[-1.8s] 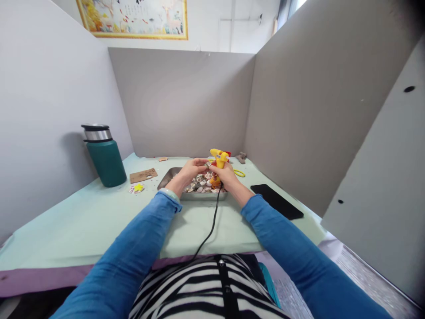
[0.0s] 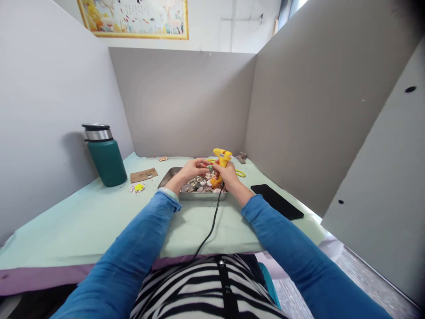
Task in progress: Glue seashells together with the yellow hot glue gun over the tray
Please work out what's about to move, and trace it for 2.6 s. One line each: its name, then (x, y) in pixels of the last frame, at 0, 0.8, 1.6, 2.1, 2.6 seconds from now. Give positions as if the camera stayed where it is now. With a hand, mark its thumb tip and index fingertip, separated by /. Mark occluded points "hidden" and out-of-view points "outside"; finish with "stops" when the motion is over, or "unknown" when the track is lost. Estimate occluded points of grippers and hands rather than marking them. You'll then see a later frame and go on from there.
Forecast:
left hand: (212, 172)/(210, 166) (211, 171)/(209, 165) (213, 169)/(205, 167) (211, 171)/(206, 164) (205, 174)/(205, 175)

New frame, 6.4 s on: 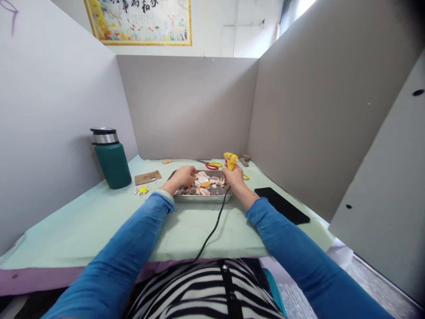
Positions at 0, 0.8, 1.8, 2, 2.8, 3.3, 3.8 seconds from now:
yellow hot glue gun: (231, 160) (230, 160) (226, 161) (220, 161) (230, 159) stops
orange scallop shell: (206, 184) (206, 184) (206, 184) (206, 184) (217, 187) (207, 171) (207, 169)
left hand: (192, 178)/(196, 174) (188, 179)/(192, 175) (198, 178)/(198, 180) (201, 177)/(202, 179) (215, 188)/(215, 188) (208, 168)/(205, 167) (209, 171)/(207, 163)
right hand: (223, 169)/(224, 165) (222, 170)/(223, 166) (218, 170)/(219, 168) (214, 172)/(216, 170) (223, 168)/(224, 163) stops

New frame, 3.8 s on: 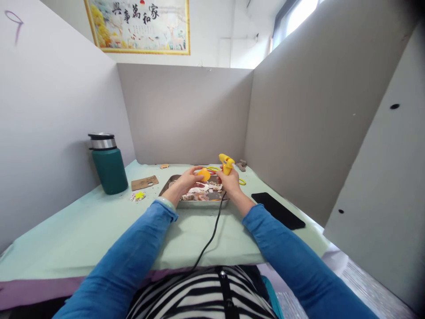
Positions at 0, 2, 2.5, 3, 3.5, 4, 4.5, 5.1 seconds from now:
yellow hot glue gun: (227, 163) hidden (220, 164) (218, 165) (214, 167) stops
orange scallop shell: (204, 175) (206, 181) (206, 181) (206, 180) (196, 173) (194, 174) (193, 173) (189, 172)
left hand: (206, 176)/(204, 168) (211, 173)/(211, 176) (211, 173)/(210, 176) (209, 173)/(208, 176) (198, 167)/(197, 168) (195, 167)/(195, 167) (196, 165)/(197, 170) (193, 162)/(192, 167)

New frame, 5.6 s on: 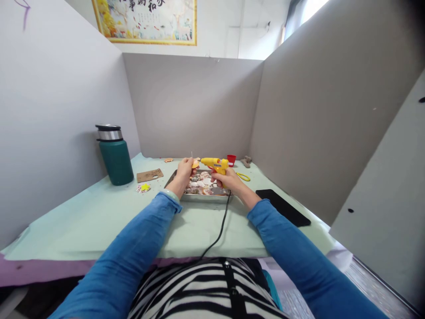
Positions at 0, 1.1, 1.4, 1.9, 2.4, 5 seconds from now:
left hand: (197, 155)/(195, 161) (202, 160)/(201, 162) (204, 161)/(202, 163) (206, 162)/(203, 164) (199, 160)/(198, 160) unknown

